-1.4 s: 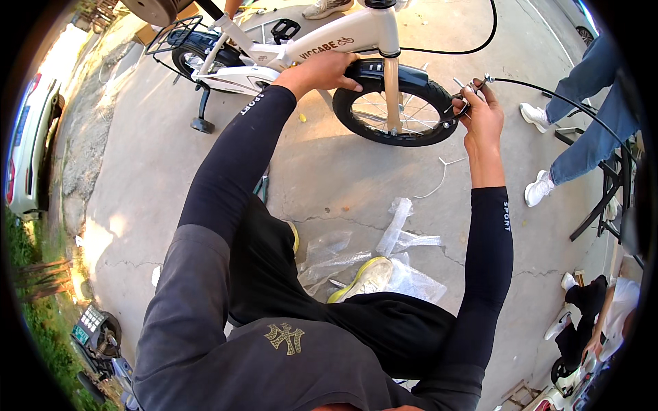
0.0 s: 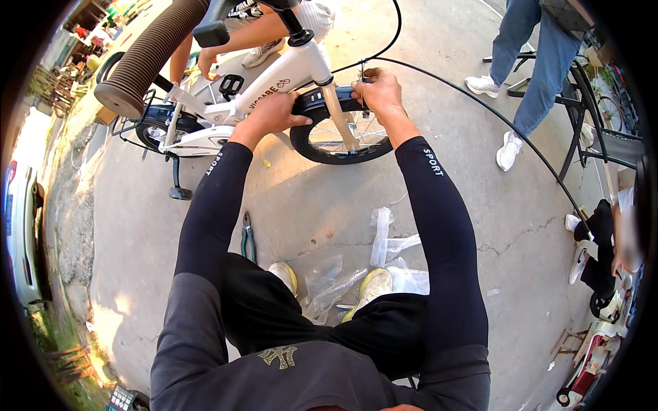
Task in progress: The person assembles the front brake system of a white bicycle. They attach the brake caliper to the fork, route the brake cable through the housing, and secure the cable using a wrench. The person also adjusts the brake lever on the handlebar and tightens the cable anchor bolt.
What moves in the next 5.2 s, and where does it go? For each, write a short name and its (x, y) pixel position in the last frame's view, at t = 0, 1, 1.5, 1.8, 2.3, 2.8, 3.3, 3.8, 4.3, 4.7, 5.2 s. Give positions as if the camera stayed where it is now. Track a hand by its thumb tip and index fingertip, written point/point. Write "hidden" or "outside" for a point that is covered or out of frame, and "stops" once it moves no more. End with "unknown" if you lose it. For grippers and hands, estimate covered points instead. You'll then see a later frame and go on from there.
black front fender: (317, 100) (313, 99) (309, 97) (302, 100) (298, 102) (313, 98) (328, 99) (335, 104) (330, 104) (322, 102) (324, 102)
brake caliper with cable: (363, 90) (365, 84) (345, 56) (333, 59) (329, 62) (340, 78) (369, 89) (368, 89) (358, 86) (354, 83) hidden
left hand: (307, 123)/(292, 105) (303, 123)/(288, 106) (299, 120)/(287, 101) (298, 121)/(287, 101) (297, 122)/(286, 102) (305, 121)/(292, 101) (321, 121)/(307, 109) (328, 123)/(316, 113) (330, 123)/(315, 108) (290, 107)/(311, 105) (295, 129)/(308, 118)
right hand: (353, 84)/(363, 77) (359, 84)/(366, 77) (341, 75)/(347, 73) (332, 74)/(337, 69) (330, 73)/(336, 71) (347, 76)/(344, 78) (363, 76)/(365, 73) (357, 80)/(365, 78) (340, 98)/(355, 83) stops

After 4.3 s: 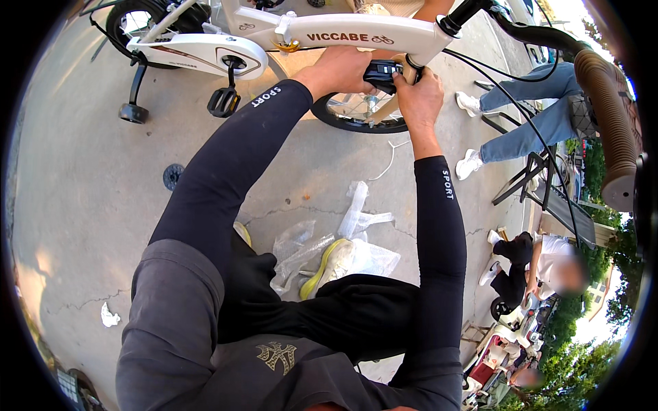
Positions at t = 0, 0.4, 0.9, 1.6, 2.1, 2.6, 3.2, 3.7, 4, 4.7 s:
small silver nut: hidden (345, 71) (342, 80) (358, 68) (369, 60) (370, 60) hidden hidden hidden hidden
left hand: (372, 92)/(360, 68) (352, 58)/(367, 66) (348, 85)/(361, 79) (378, 63)/(382, 72) (368, 53)/(383, 63) (372, 57)/(382, 62) (379, 55)/(381, 59) (381, 59)/(381, 63) (375, 50)/(379, 52) (383, 48)/(385, 51)

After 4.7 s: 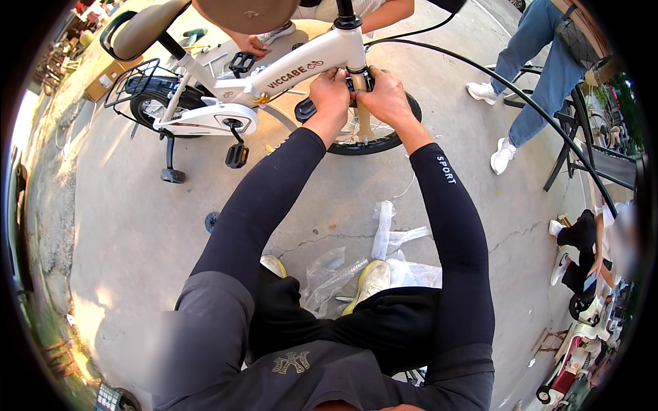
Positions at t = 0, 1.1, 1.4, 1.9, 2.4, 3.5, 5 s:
black front fender: (351, 88) (342, 88) (344, 90) (343, 90) (343, 92) (337, 89) (337, 89)
brake caliper with cable: (369, 80) (363, 78) (363, 79) (367, 82) (367, 83) (372, 96) (372, 84)
small silver nut: hidden hidden (341, 78) (341, 77) (338, 83) (332, 210) hidden
left hand: (341, 70)/(346, 70) (331, 73)/(336, 72) (323, 74)/(333, 74) (334, 73)/(339, 72) (329, 78)/(333, 78) (315, 209)/(317, 204) (337, 162)/(341, 159)
right hand: (352, 93)/(367, 77) (369, 74)/(364, 70) (368, 72)/(364, 68) (370, 73)/(366, 70) (369, 73)/(366, 70) (369, 68)/(363, 66) (389, 67)/(380, 61)

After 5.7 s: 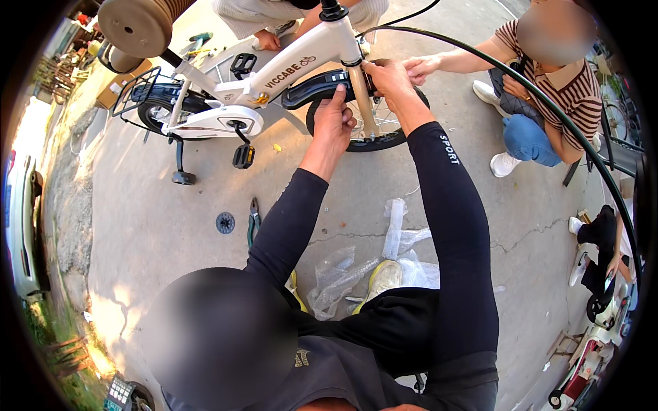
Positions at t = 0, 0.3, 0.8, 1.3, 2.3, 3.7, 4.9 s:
black front fender: (334, 81) (339, 80) (351, 86) (348, 86) (325, 98) stops
brake caliper with cable: (368, 78) (379, 72) (407, 69) (402, 73) (397, 75) (388, 75) (389, 77)
left hand: (342, 86)/(339, 99) (343, 86)/(340, 99) (348, 89)/(343, 103) (349, 103)/(355, 111) (378, 71)/(389, 72) (379, 81)/(376, 70) (383, 83)/(384, 77)
right hand: (361, 64)/(365, 74) (373, 60)/(372, 70) (412, 63)/(403, 70) (409, 69)/(400, 74) (404, 70)/(396, 77) (397, 71)/(389, 74) (396, 77)/(384, 78)

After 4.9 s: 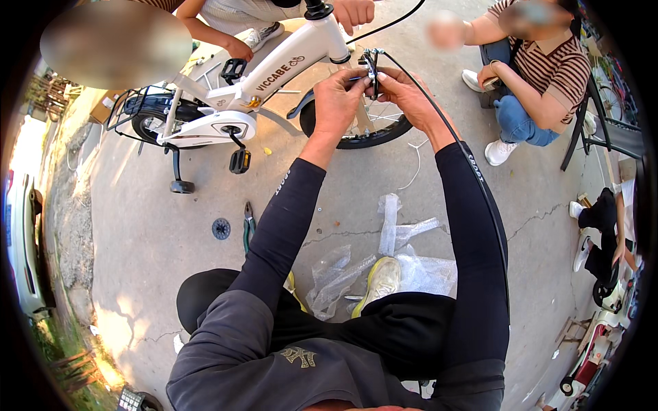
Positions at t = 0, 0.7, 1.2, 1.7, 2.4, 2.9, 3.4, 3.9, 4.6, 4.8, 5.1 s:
black front fender: (306, 100) (306, 100) (306, 100) (306, 100) (306, 100) (306, 100) (306, 100) (292, 93) stops
brake caliper with cable: (372, 74) (374, 71) (370, 69) (373, 70) (371, 73) (362, 71) (360, 75) (371, 78) (385, 77) stops
left hand: (367, 80)/(368, 74) (368, 78)/(368, 72) (361, 75)/(331, 67) (366, 70)/(332, 67) (364, 69)/(328, 67) (359, 68)/(325, 68) (353, 68)/(329, 67) (326, 84)/(313, 80) (329, 91)/(332, 102) (326, 89)/(325, 102) (325, 89)/(308, 95)
right hand: (379, 73)/(368, 75) (380, 71)/(371, 73) (372, 69)/(368, 71) (371, 66)/(368, 69) (368, 62)/(369, 67) (362, 60)/(364, 66) (352, 62)/(353, 70) (362, 61)/(363, 64) (368, 62)/(373, 59) stops

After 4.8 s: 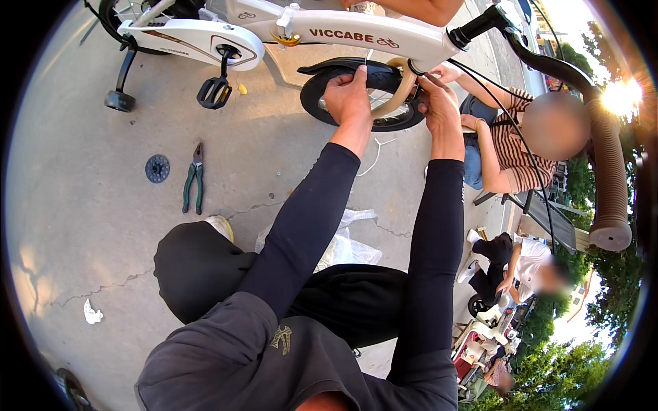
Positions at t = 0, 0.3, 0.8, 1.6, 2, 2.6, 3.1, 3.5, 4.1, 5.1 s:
black front fender: (368, 68) (371, 71) (372, 70) (383, 76) (387, 76) (388, 77) (386, 78) (378, 90) (368, 73) (383, 76)
brake caliper with cable: (419, 92) (420, 93) (419, 90) (416, 89) (415, 87) (416, 76) hidden hidden hidden hidden
left hand: (363, 68)/(352, 78) (364, 69)/(338, 60) (362, 72)/(347, 54) (377, 93)/(377, 54) (381, 91)/(388, 55) (378, 89)/(388, 55) (381, 90)/(392, 56) (369, 92)/(383, 59) (276, 174)/(276, 169) (375, 82)/(379, 78)
right hand: (419, 75)/(418, 72) (418, 73)/(417, 70) (417, 73)/(415, 70) (418, 73)/(418, 73) (416, 72)/(418, 72) (396, 73)/(411, 77) (402, 66)/(416, 78) (405, 66)/(408, 64) (401, 62)/(413, 70) (399, 67)/(418, 70)

